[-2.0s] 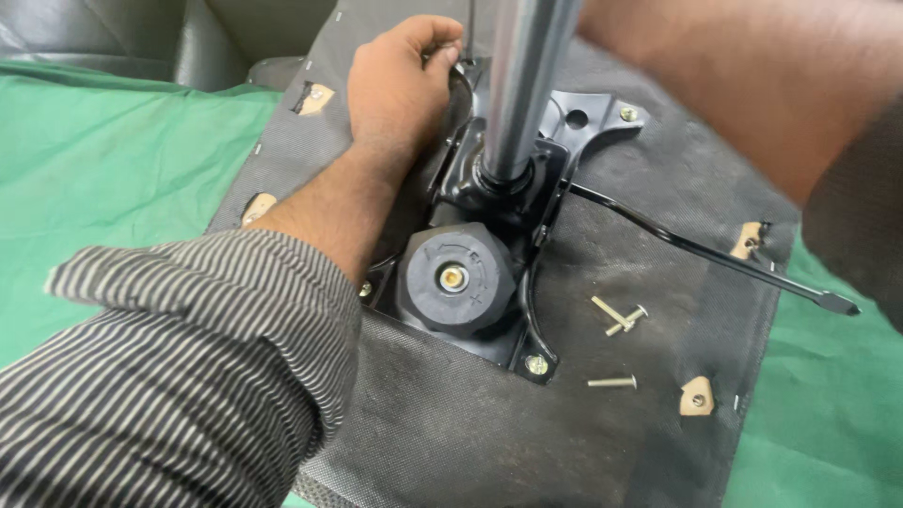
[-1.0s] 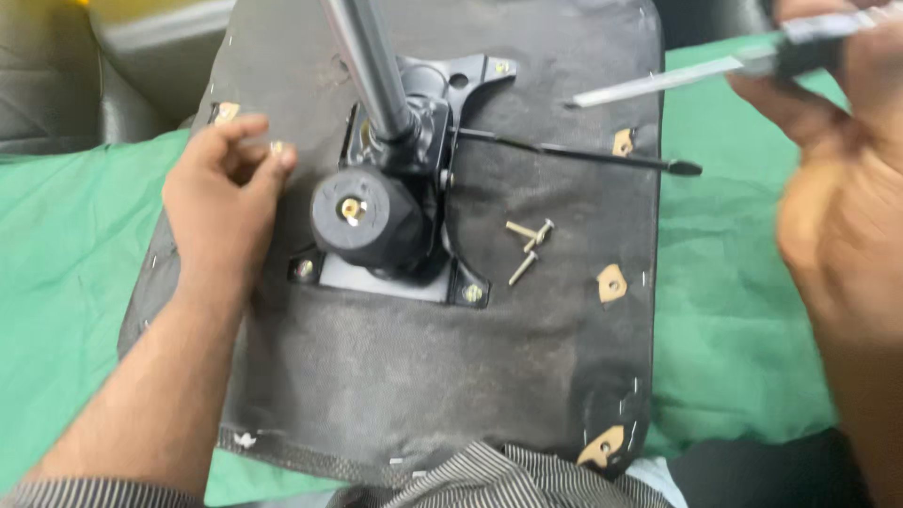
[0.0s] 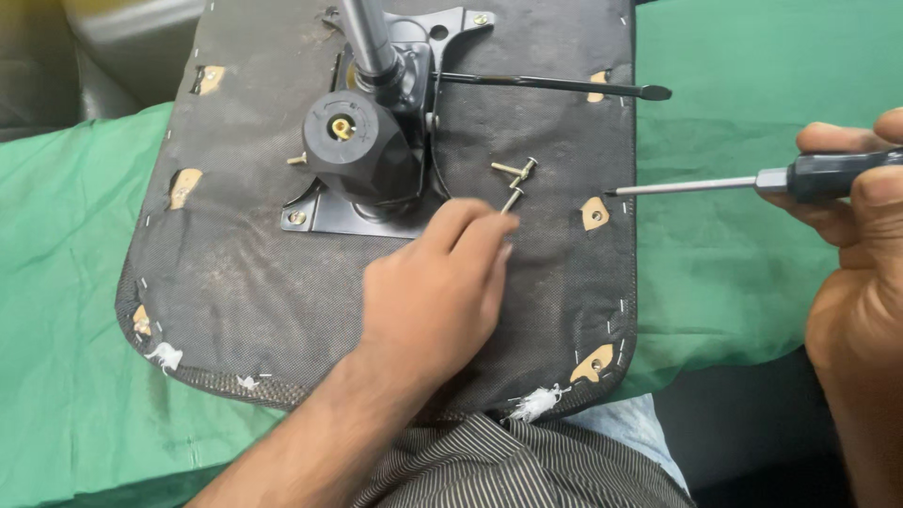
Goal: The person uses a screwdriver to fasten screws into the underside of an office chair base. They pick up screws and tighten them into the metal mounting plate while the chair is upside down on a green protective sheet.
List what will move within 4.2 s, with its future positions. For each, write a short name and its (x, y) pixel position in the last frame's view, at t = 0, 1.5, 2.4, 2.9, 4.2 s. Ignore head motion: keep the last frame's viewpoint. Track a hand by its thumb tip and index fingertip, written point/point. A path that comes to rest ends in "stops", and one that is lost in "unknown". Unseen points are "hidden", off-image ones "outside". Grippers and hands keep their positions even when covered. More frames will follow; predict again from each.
black screwdriver with silver hex collar: (776, 181) outside outside stops
silver screw: (511, 202) hidden (616, 94) (619, 96) hidden
left hand: (502, 249)/(501, 213) (591, 85)/(597, 70) (598, 94)/(612, 86) (609, 103)/(616, 82) (619, 101)/(617, 90)
right hand: (879, 172)/(862, 153) outside outside outside outside

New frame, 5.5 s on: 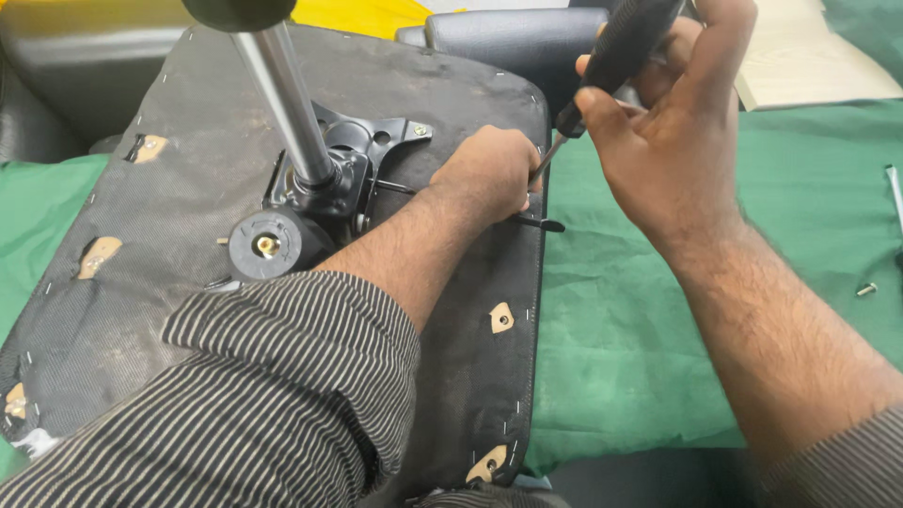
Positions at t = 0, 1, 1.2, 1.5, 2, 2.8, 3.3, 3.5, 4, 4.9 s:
black screwdriver with yellow accent: (590, 92) (591, 122) (583, 112) (598, 102) (587, 113) (573, 103) (582, 109) (563, 110) (572, 116) (586, 128)
left hand: (519, 200)/(533, 188) (527, 207)/(527, 184) (528, 205)/(526, 184) (541, 197)/(530, 179) (544, 183)/(539, 167) (534, 185)/(536, 173) (543, 193)/(528, 176) (535, 184)/(533, 172) (541, 198)/(532, 176) (543, 199)/(534, 189)
right hand: (588, 105)/(677, 17) (580, 126)/(670, 33) (580, 117)/(666, 12) (555, 120)/(678, 2) (552, 157)/(565, 115) (554, 158)/(563, 113) (541, 166)/(549, 135) (543, 169)/(545, 138) (539, 168)/(542, 153) (538, 179)/(541, 164)

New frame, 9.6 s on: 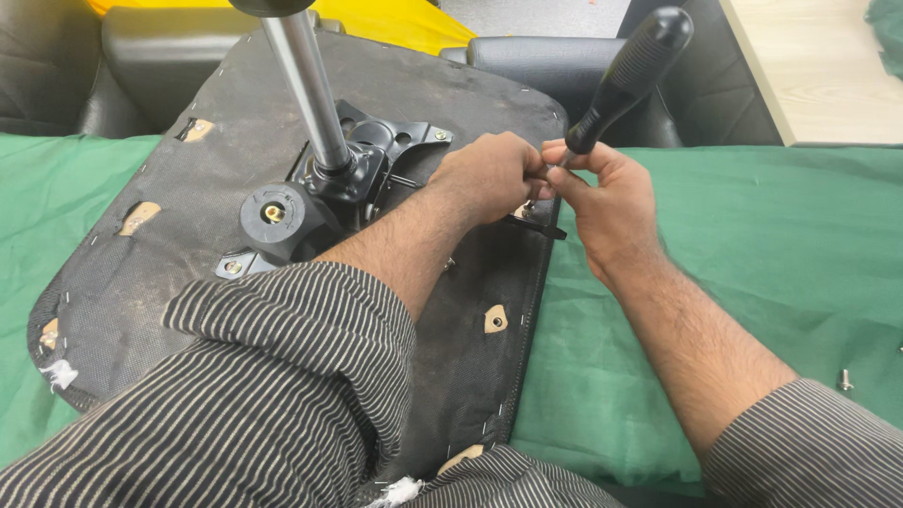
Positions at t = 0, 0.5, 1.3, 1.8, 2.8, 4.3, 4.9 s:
right hand: (547, 175)/(544, 157) (557, 177)/(551, 159) (545, 174)/(555, 159) (551, 177)/(565, 162) (546, 177)/(547, 156) (541, 180)/(549, 151) (552, 175)/(548, 158)

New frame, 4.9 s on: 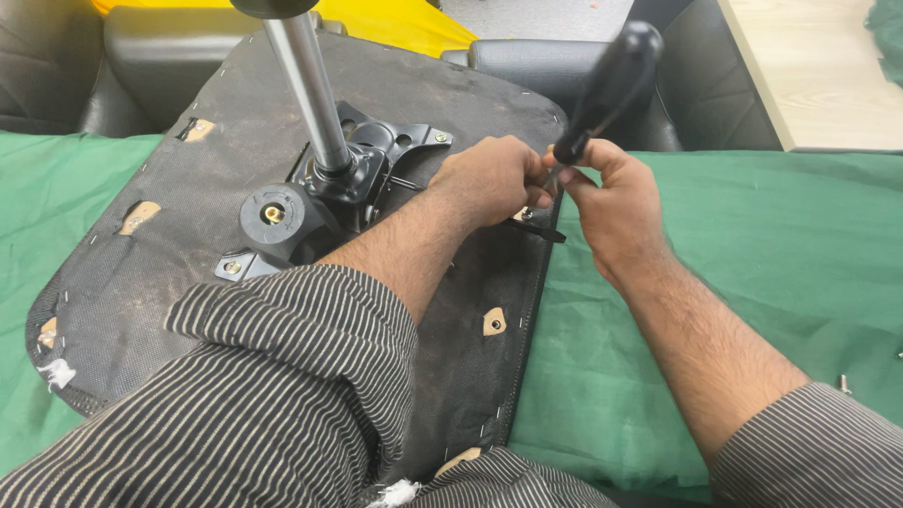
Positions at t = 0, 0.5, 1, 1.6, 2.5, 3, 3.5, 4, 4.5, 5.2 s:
black screwdriver with yellow accent: (580, 131) (589, 129) (576, 128) (577, 118) (585, 121) (584, 113) (596, 117) (594, 122) (591, 123) (581, 126)
left hand: (547, 206)/(546, 192) (551, 197)/(543, 191) (551, 200)/(546, 185) (548, 200)/(547, 195) (550, 194)/(552, 178) (553, 188)/(543, 178) (568, 196)/(543, 173) (559, 190)/(558, 180) (561, 193)/(547, 184) (551, 191)/(541, 182)
right hand: (554, 176)/(550, 160) (549, 179)/(546, 162) (548, 181)/(549, 160) (568, 131)/(651, 19) (576, 108)/(634, 21) (565, 109)/(638, 20) (566, 107)/(637, 21) (571, 107)/(636, 27) (568, 109)/(641, 24) (561, 132)/(635, 27)

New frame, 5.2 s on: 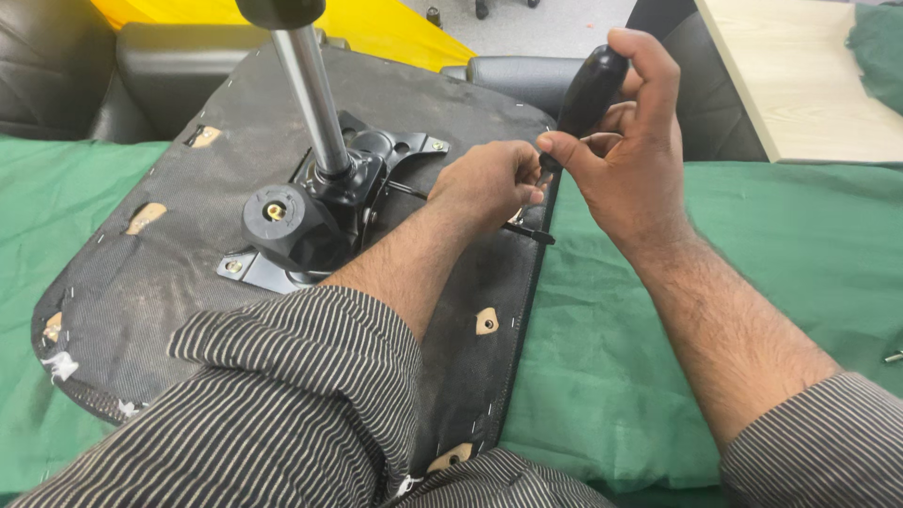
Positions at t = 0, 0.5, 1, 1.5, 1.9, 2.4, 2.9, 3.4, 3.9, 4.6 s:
right hand: (549, 139)/(616, 38) (548, 136)/(607, 40) (543, 139)/(608, 47) (552, 137)/(606, 42) (555, 135)/(609, 43) (553, 138)/(620, 48) (563, 135)/(620, 44) (548, 131)/(619, 42) (550, 138)/(625, 45) (543, 143)/(627, 64)

